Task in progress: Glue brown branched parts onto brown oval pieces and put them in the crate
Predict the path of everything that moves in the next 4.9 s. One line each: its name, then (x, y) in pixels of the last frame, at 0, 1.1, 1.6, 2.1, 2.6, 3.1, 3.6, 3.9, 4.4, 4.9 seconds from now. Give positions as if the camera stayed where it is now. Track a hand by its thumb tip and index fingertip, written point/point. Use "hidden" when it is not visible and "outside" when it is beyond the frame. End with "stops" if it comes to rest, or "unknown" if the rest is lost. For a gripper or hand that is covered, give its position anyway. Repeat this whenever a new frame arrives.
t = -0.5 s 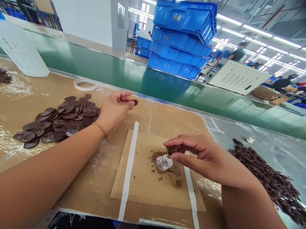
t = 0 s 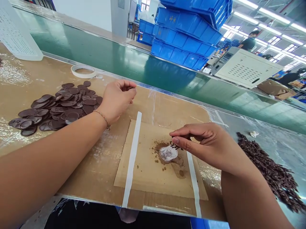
brown oval piece: (126, 88) (134, 85) (140, 88) (140, 88) (140, 89) (149, 98) (171, 118) (177, 116) stops
brown branched part: (175, 145) (177, 146) (172, 147) (173, 145) (173, 150) (194, 125) (194, 119) (193, 116) (192, 116) (186, 118)
left hand: (135, 92)/(138, 88) (138, 86)/(136, 81) (140, 91)/(143, 81) (140, 91)/(143, 84) (143, 89)/(142, 85) (153, 95)/(153, 91) (180, 116)/(174, 110) (184, 123)/(183, 106) (189, 125)/(186, 107) (189, 126)/(185, 108)
right hand: (171, 139)/(170, 138) (175, 142)/(173, 141) (171, 146)/(166, 146) (177, 144)/(172, 146) (175, 146)/(168, 149) (195, 121)/(192, 114) (203, 110)/(193, 113) (202, 106)/(191, 115) (198, 109)/(192, 112) (188, 115)/(187, 115)

